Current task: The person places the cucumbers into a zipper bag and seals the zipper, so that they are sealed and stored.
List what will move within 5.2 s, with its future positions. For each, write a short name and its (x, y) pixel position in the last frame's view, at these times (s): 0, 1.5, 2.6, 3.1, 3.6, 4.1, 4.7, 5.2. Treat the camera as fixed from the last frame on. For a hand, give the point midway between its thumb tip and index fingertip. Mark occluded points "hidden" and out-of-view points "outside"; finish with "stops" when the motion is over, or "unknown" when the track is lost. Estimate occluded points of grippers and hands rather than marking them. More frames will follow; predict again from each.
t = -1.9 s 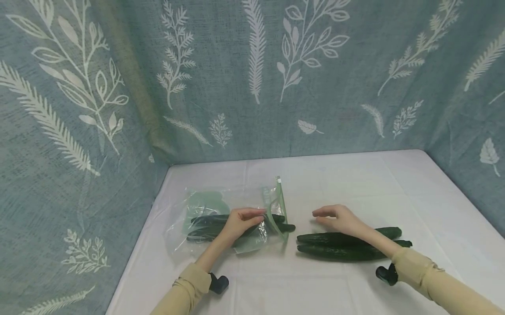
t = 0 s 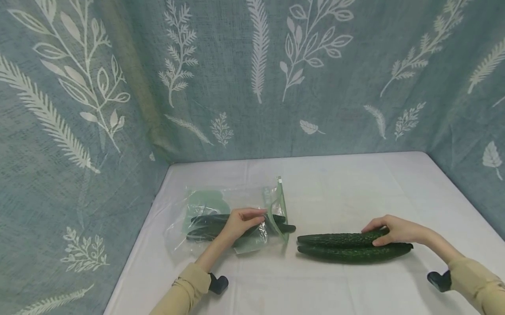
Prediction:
dark green cucumber: (350, 239) (350, 239) (348, 227) (347, 222) (340, 220) (328, 216) (317, 215) (304, 212)
right hand: (351, 236) (350, 234) (352, 224) (350, 221) (345, 218) (334, 214) (324, 213) (313, 210)

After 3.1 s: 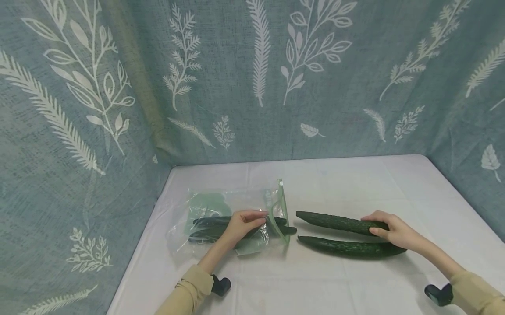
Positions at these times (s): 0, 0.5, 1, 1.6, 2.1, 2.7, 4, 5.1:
dark green cucumber: (347, 224) (341, 221) (329, 218) (318, 217) (305, 214) (289, 212) (266, 209) (250, 208)
right hand: (351, 223) (346, 220) (335, 216) (325, 215) (314, 212) (299, 210) (276, 206) (260, 207)

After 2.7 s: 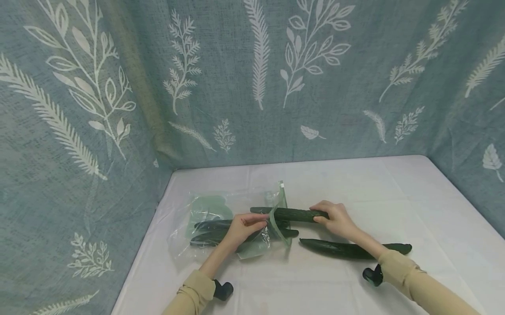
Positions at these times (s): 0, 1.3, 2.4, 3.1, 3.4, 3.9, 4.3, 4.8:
dark green cucumber: (290, 214) (267, 212) (252, 211) (239, 211) (241, 213) stops
right hand: (300, 212) (277, 209) (261, 210) (251, 208) (249, 208) (251, 208) (255, 207) (263, 209)

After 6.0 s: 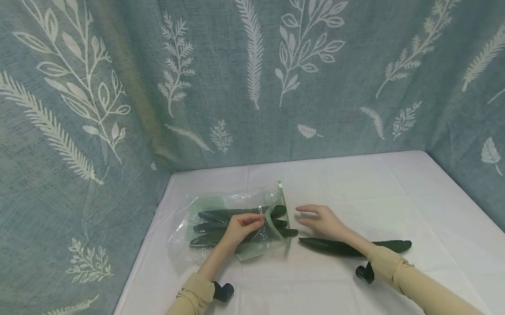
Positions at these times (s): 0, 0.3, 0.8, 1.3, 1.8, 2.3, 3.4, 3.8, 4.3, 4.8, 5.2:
dark green cucumber: (355, 249) (355, 249) (355, 249) (355, 249) (355, 249) (355, 249) (356, 249) (357, 249) (356, 235) (352, 232) (346, 226)
right hand: (286, 213) (299, 216) (319, 224) (341, 235) (359, 242) (359, 247) (358, 247) (359, 246) (360, 236) (355, 233) (350, 227)

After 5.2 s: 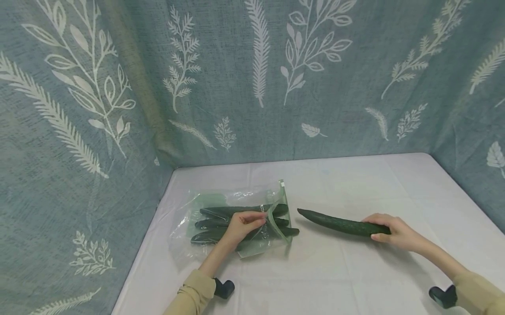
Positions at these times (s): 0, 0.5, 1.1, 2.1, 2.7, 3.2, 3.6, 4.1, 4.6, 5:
dark green cucumber: (347, 227) (336, 220) (320, 215) (300, 207) (283, 203) (268, 199) (262, 198) (262, 197) (248, 202) (244, 201)
right hand: (352, 227) (341, 220) (328, 214) (309, 206) (293, 200) (279, 199) (274, 198) (274, 198) (261, 200) (257, 198)

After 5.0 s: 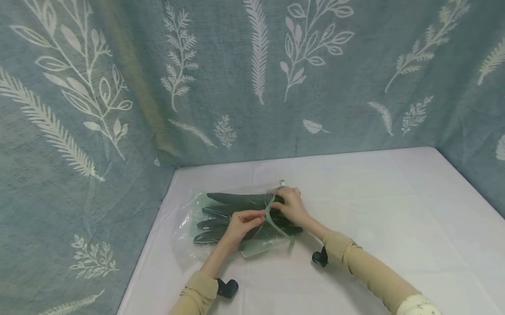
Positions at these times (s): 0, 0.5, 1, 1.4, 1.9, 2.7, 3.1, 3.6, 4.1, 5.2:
clear zipper bag with green seal: (233, 222) (233, 223) (234, 222) (234, 222) (236, 221) (240, 221) (240, 221) (240, 221) (241, 221) (249, 217)
left hand: (254, 214) (254, 215) (254, 213) (255, 213) (260, 212) (262, 209) (281, 223) (299, 247) (290, 243) (269, 214)
right hand: (258, 198) (249, 198) (248, 196) (251, 194) (272, 201) (288, 192) (289, 187) (279, 183) (276, 185) (292, 181)

